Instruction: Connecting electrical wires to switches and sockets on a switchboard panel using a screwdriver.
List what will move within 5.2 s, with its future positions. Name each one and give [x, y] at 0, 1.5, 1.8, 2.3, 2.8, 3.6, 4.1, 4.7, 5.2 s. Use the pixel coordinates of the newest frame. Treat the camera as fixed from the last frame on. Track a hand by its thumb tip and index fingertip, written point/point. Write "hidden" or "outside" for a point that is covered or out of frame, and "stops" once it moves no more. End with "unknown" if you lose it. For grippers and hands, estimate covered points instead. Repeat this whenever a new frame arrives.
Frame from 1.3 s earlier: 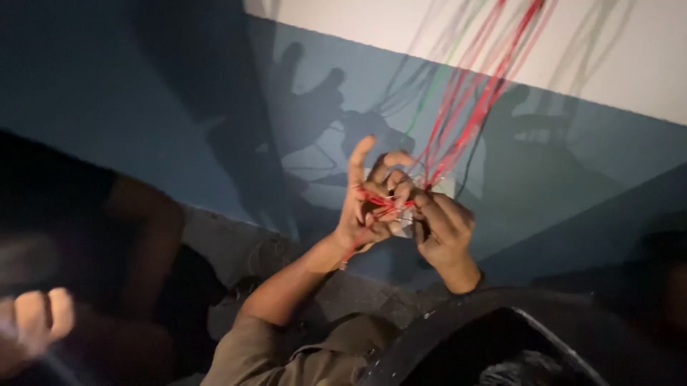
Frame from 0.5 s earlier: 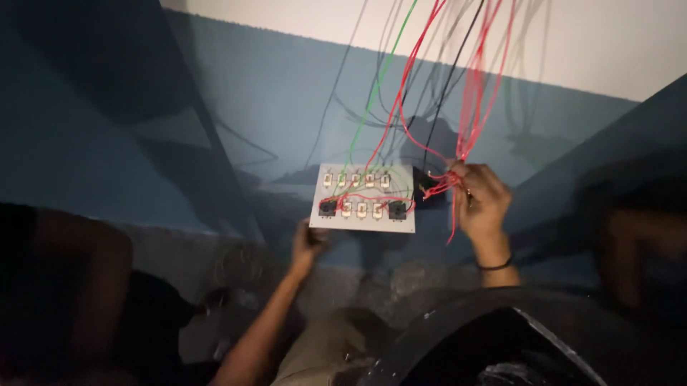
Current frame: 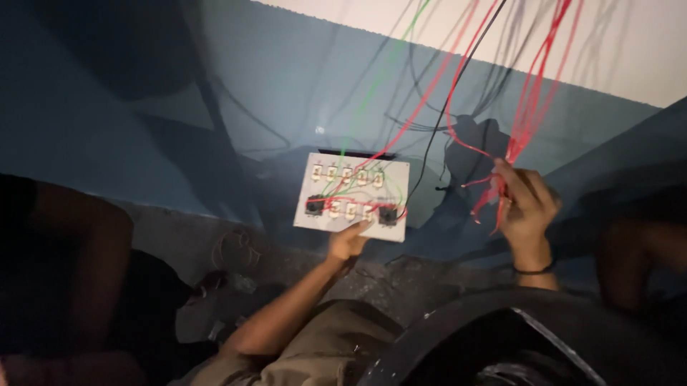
white switchboard panel: [352, 195] [313, 216] [302, 206] [331, 210] [342, 209] [358, 213] [360, 217] [319, 206] [313, 187]
yellow-handled screwdriver: hidden [391, 203] [380, 235] [371, 232] [371, 237] [388, 239] [391, 243] [437, 246] [463, 246]
bundle of red wires: [517, 139] [439, 109] stops
left hand: [364, 222]/[368, 209] [376, 267]/[367, 234] [341, 237]/[338, 227] [348, 239]/[341, 222] [316, 215]/[337, 205] [357, 240]/[349, 205] [361, 244]/[353, 204] [330, 251]/[332, 232] [320, 219]/[317, 208]
right hand: [496, 183]/[499, 161] [391, 222]/[388, 214] [385, 246]/[383, 226] [377, 248]/[376, 235] [375, 249]/[375, 236] [400, 239]/[398, 235] [396, 244]/[398, 227] [413, 247]/[416, 240] [434, 221]/[436, 222]

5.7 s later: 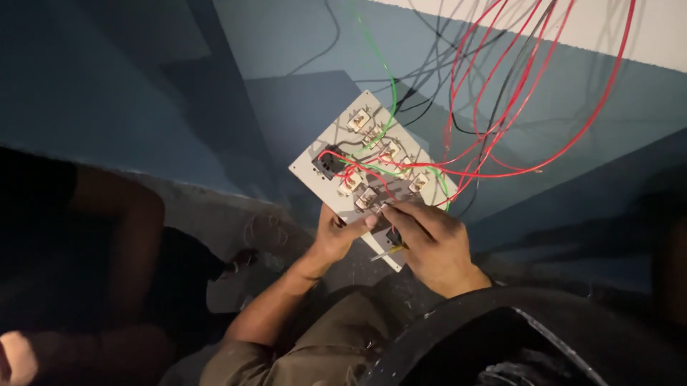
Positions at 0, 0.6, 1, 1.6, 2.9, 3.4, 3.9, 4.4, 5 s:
white switchboard panel: [372, 174] [384, 169] [384, 168] [372, 162] [389, 167] [389, 176] [387, 183] [360, 162] [413, 226]
yellow-handled screwdriver: [391, 252] [393, 250] [400, 243] [403, 223] [417, 232] [414, 228] [419, 226] [433, 222] [472, 160]
single red wire: [456, 195] [446, 200] [443, 200] [425, 193] hidden hidden hidden hidden hidden
left hand: [372, 217]/[370, 189] [384, 216]/[387, 203] [383, 210]/[383, 200] [376, 206]/[372, 187] [383, 211]/[372, 175] [384, 212]/[375, 180] [376, 212]/[376, 178] [376, 207]/[379, 203] [349, 219]/[392, 231]
right hand: [393, 243]/[387, 208] [394, 227]/[389, 206] [394, 231]/[400, 210] [416, 247]/[406, 221] [417, 236]/[422, 223] [413, 238]/[420, 226] [419, 236]/[422, 216] [420, 218]/[415, 225] [445, 163]/[442, 144]

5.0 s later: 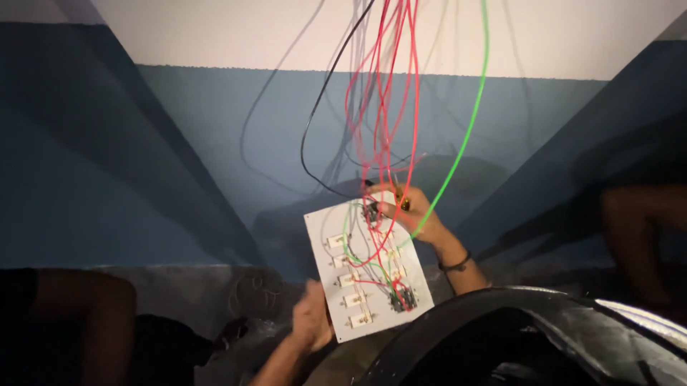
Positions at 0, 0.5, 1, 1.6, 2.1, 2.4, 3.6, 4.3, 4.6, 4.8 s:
white switchboard panel: [367, 267] [331, 238] [302, 208] [324, 218] [290, 211] [301, 214] [337, 210] [338, 220] [352, 236] [353, 235]
yellow-handled screwdriver: [400, 197] [467, 156] [403, 267] [387, 259] [374, 260] [365, 261] [386, 271] [385, 259] stops
left hand: [308, 276]/[353, 276] [341, 282]/[330, 251] [330, 259]/[316, 229] [375, 290]/[374, 268] [349, 258]/[335, 245] [347, 263]/[336, 254] [352, 266]/[335, 243] [355, 275]/[342, 251] [361, 285]/[333, 255] [365, 282]/[335, 255]
right hand: [379, 206]/[373, 190] [464, 146]/[458, 149] [370, 262]/[370, 255] [357, 258]/[363, 256] [424, 270]/[425, 250] [377, 278]/[365, 254] [377, 276]/[385, 262] [365, 260]/[367, 257] [369, 264]/[370, 262] [369, 265]/[367, 259]

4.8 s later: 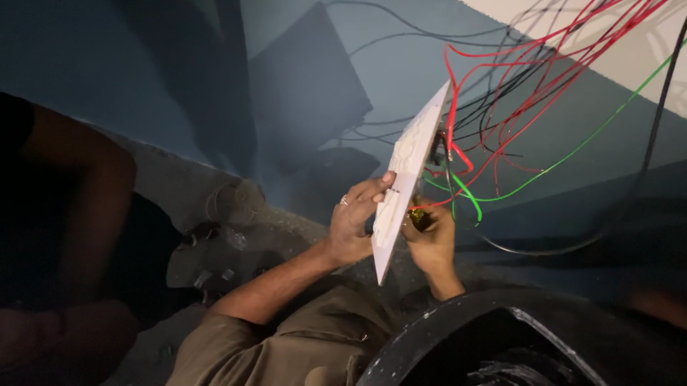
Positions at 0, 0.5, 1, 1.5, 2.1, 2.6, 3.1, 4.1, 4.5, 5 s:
white switchboard panel: [407, 180] [412, 183] [413, 174] [379, 146] [386, 159] [380, 163] [343, 149] [362, 166] [366, 169] [408, 178]
yellow-handled screwdriver: [416, 217] [422, 219] [420, 210] [434, 220] [425, 220] [410, 229] [387, 213] [417, 240] [420, 239] [423, 240]
left hand: [396, 230]/[384, 193] [401, 238]/[386, 196] [401, 221]/[388, 189] [399, 213]/[398, 198] [393, 212]/[390, 190] [384, 213]/[388, 205] [351, 210]/[358, 192] [364, 224]/[370, 205] [363, 215]/[370, 196] [388, 224]/[383, 198]
right hand: [398, 215]/[398, 209] [399, 216]/[394, 208] [399, 209]/[399, 205] [413, 211]/[421, 207] [401, 222]/[409, 213] [412, 244]/[410, 218] [388, 240]/[385, 217] [405, 237]/[414, 221] [400, 245]/[423, 233] [406, 245]/[416, 225]

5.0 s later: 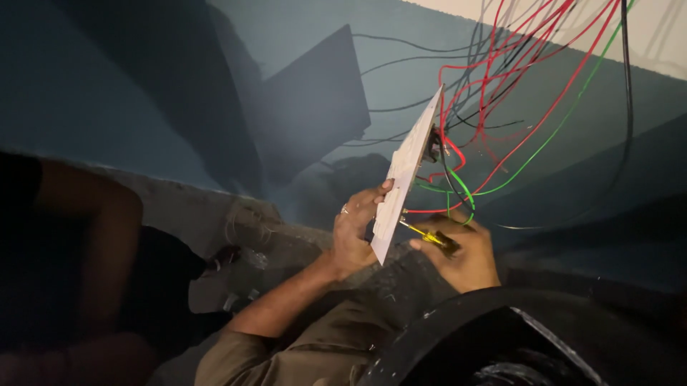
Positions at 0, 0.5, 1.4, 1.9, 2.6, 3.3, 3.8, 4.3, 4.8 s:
white switchboard panel: [406, 177] [392, 180] [400, 183] [403, 188] [403, 190] [402, 188] [377, 169] [295, 136] [286, 144]
yellow-handled screwdriver: [429, 237] [426, 234] [436, 242] [435, 231] [431, 217] [423, 220] [420, 231] [418, 170] hidden
left hand: [392, 225]/[383, 200] [378, 214]/[381, 199] [381, 231]/[382, 200] [393, 226]/[384, 202] [398, 227]/[385, 198] [393, 226]/[382, 196] [370, 209]/[367, 185] [326, 199]/[304, 185] [318, 199]/[295, 178]
right hand: [413, 244]/[421, 222] [423, 244]/[423, 221] [420, 245]/[429, 229] [407, 236]/[409, 230] [403, 217]/[403, 216] [397, 220]/[399, 221] [397, 227]/[398, 230] [437, 146]/[398, 150] [457, 146]/[453, 141]

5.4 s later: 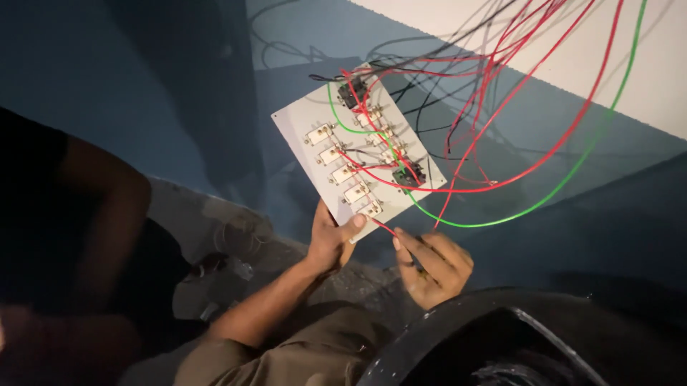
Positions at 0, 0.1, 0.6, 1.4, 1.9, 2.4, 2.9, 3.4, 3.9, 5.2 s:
white switchboard panel: [357, 152] [356, 152] [353, 145] [351, 144] [338, 139] [358, 160] [385, 173] [392, 179] [412, 194] [383, 181]
yellow-handled screwdriver: hidden hidden hidden hidden hidden [429, 253] [415, 254] [413, 244] [415, 244] [431, 255]
single red wire: [438, 220] [438, 222] [430, 223] [425, 225] [427, 196] hidden hidden hidden hidden hidden
left hand: [361, 214]/[357, 179] [365, 222]/[361, 180] [374, 229]/[365, 183] [376, 224]/[371, 190] [373, 221]/[367, 200] [380, 229]/[378, 215] [379, 235]/[380, 218] [379, 235]/[377, 209] [388, 234]/[387, 201] [379, 237]/[378, 215]
right hand: [397, 241]/[402, 229] [400, 242]/[404, 231] [395, 242]/[401, 234] [390, 243]/[395, 233] [424, 246]/[423, 223] [415, 260]/[409, 242] [407, 268]/[417, 243] [414, 255]/[422, 239] [417, 255]/[423, 242] [417, 261]/[414, 243]

